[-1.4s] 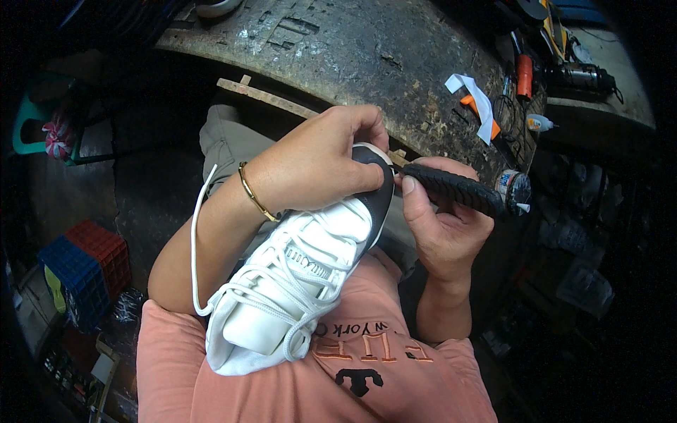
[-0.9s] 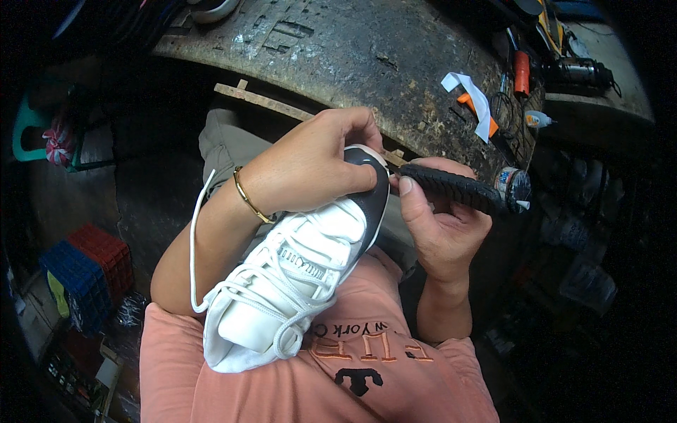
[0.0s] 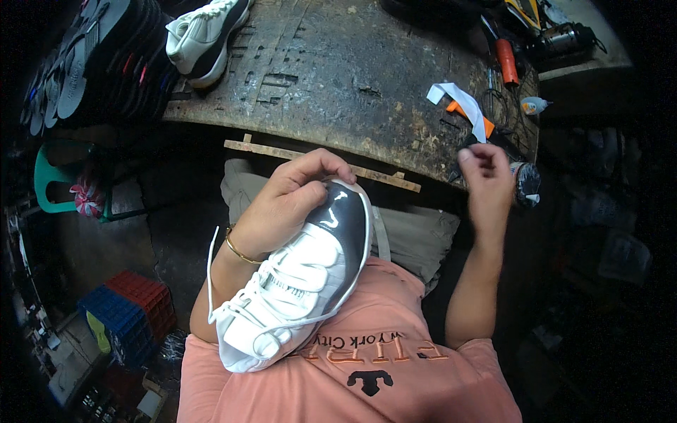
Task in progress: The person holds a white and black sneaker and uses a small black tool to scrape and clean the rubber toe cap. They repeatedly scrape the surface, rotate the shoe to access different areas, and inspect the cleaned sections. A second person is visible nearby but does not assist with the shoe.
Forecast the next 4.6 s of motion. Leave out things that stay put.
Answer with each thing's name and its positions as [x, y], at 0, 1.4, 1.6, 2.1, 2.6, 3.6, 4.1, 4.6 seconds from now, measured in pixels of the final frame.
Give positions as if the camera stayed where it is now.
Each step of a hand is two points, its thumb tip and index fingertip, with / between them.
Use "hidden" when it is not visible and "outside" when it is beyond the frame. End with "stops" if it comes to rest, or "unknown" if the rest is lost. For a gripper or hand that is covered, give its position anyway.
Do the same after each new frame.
white and black sneaker: [296, 279] [295, 290] [295, 290] [307, 332] [371, 371] [384, 373] [381, 375] [301, 347]
left hand: [325, 195]/[350, 179] [324, 205]/[352, 193] [324, 205]/[354, 194] [346, 258]/[390, 257] [429, 402]/[428, 374] [452, 386]/[451, 374] [468, 410]/[461, 375] [366, 263]/[384, 268]
right hand: [453, 160]/[462, 156] [368, 237]/[364, 203] [369, 237]/[366, 204] [398, 303]/[405, 264] [494, 349]/[504, 346] [467, 320]/[476, 311] [405, 373]/[408, 359] [394, 306]/[404, 276]

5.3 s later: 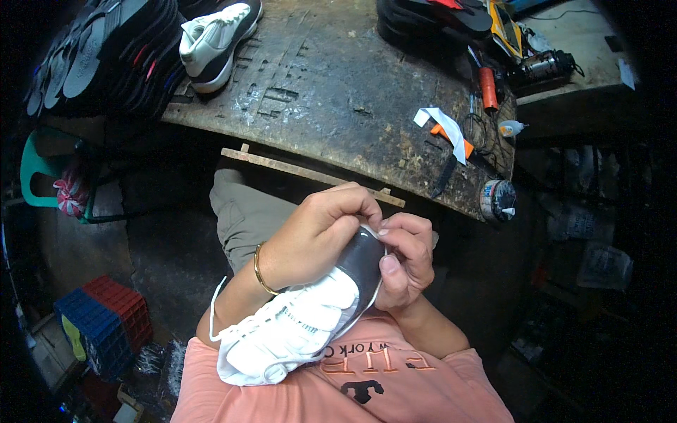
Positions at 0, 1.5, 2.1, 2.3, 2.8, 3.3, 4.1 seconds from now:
white and black sneaker: [305, 315] [306, 301] [307, 307] [307, 307] [305, 306] [278, 282] [263, 317]
left hand: [351, 225]/[369, 225] [306, 278]/[331, 256] [314, 295]/[331, 265] [312, 292]/[323, 279] [311, 287]/[310, 270] [191, 304]/[193, 266] [176, 304]/[153, 262]
right hand: [384, 258]/[384, 231] [395, 249]/[373, 234] [390, 254]/[358, 238] [389, 256]/[359, 240] unknown

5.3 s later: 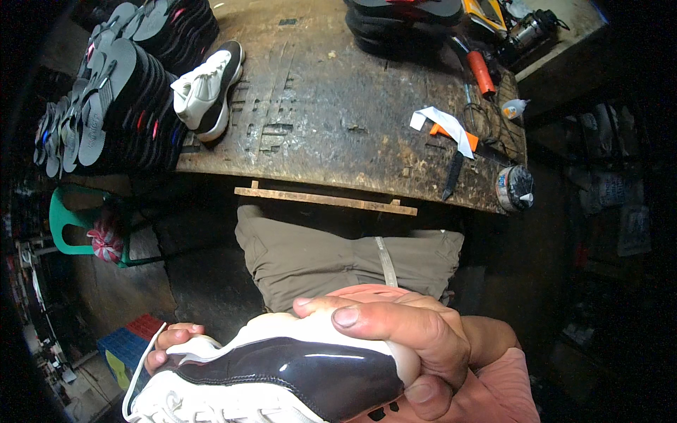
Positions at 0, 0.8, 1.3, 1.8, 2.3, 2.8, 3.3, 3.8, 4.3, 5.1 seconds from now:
white and black sneaker: [275, 381] [274, 294] [272, 293] [266, 289] [267, 290] [269, 291] [270, 292] [277, 294] [294, 296] [310, 306]
left hand: [180, 377]/[168, 342] [235, 340]/[194, 285] [236, 349]/[192, 286] [229, 341]/[192, 284] [223, 337]/[192, 286] [218, 338]/[195, 296] [217, 337]/[198, 295] [241, 354]/[207, 288] [246, 321]/[223, 300] [233, 327]/[239, 311]
right hand: [439, 390]/[349, 314] [375, 236]/[340, 222] [371, 236]/[338, 221] [368, 237]/[346, 223] [366, 243]/[353, 224] [367, 244]/[355, 230] [368, 247]/[357, 232] [371, 246]/[357, 225] [354, 243]/[348, 215] [368, 227]/[350, 207]

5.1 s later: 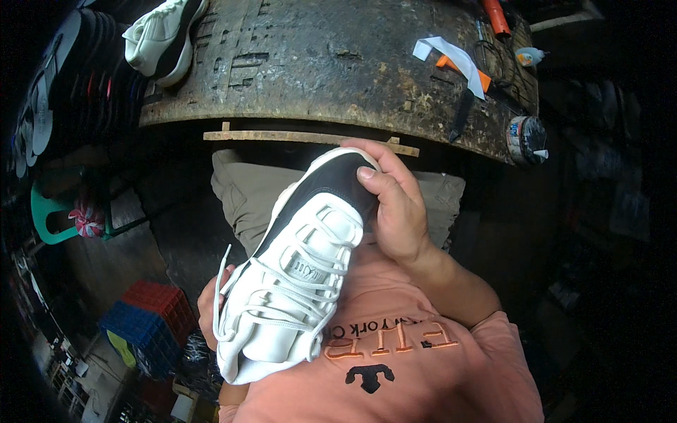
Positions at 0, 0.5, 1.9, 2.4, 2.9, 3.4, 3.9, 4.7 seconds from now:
white and black sneaker: [296, 270] [310, 290] [316, 288] [332, 304] [335, 311] [335, 312] [326, 301] [322, 278]
black utility knife: [461, 115] [461, 115] [461, 115] [461, 115] [461, 115] [461, 115] [461, 115] [582, 189]
left hand: [214, 297]/[220, 276] [269, 198]/[287, 163] [357, 196]/[366, 181] [372, 209]/[374, 194] [378, 208]/[378, 195] [377, 211]/[377, 195] [372, 209]/[369, 199] [370, 204]/[381, 194]
right hand: [365, 172]/[341, 147] [336, 173]/[320, 159] [389, 183]/[382, 178] [396, 192]/[394, 187] [398, 195]/[399, 190] [399, 195]/[398, 193] [452, 108]/[477, 125] [561, 173]/[561, 168]

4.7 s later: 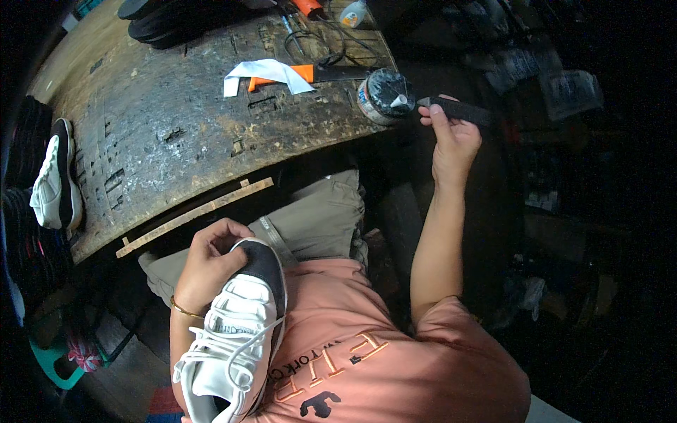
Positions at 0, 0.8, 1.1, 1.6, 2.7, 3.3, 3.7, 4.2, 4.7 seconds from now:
white and black sneaker: [235, 333] [236, 337] [244, 341] [257, 350] [265, 354] [264, 354] [255, 350] [234, 341] [222, 322]
black utility knife: [455, 110] [444, 109] [312, 204] [238, 266] [239, 267] [247, 262] [285, 159] [242, 122] [242, 122]
left hand: [244, 253]/[250, 239] [242, 255]/[250, 241] [245, 247]/[250, 236] [243, 253]/[246, 240] [246, 249]/[246, 236] [245, 248]/[245, 235] [239, 253]/[244, 238] [206, 255]/[210, 217] [183, 392]/[190, 326]
right hand: [434, 106]/[434, 100] [429, 103]/[430, 98] [315, 200]/[322, 180] [261, 249]/[255, 231] [263, 249]/[252, 233] [264, 247]/[254, 231] [280, 165]/[284, 156] [249, 227]/[237, 187] [254, 290]/[236, 226]

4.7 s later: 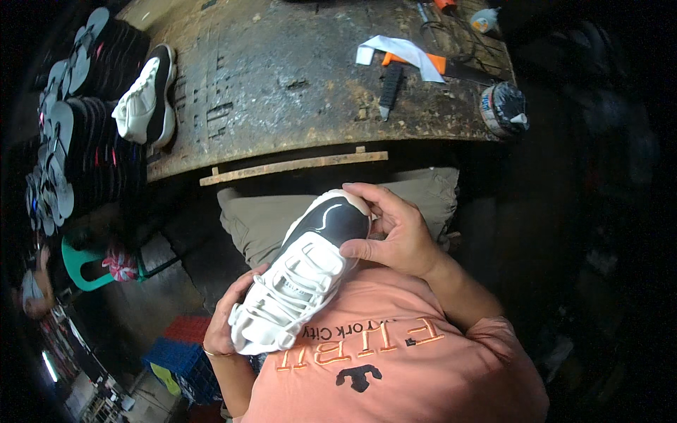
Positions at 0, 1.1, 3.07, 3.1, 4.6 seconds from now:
white and black sneaker: [299, 275] [281, 294] [273, 294] [273, 292] [244, 277]
left hand: [230, 331]/[258, 269] [264, 384]/[223, 292] [255, 343]/[217, 290] [257, 348]/[216, 291] [186, 292]/[156, 269]
right hand: [345, 253]/[347, 187] [350, 206]/[330, 202] [352, 212]/[321, 207] [353, 212]/[322, 207] [359, 182]/[311, 173]

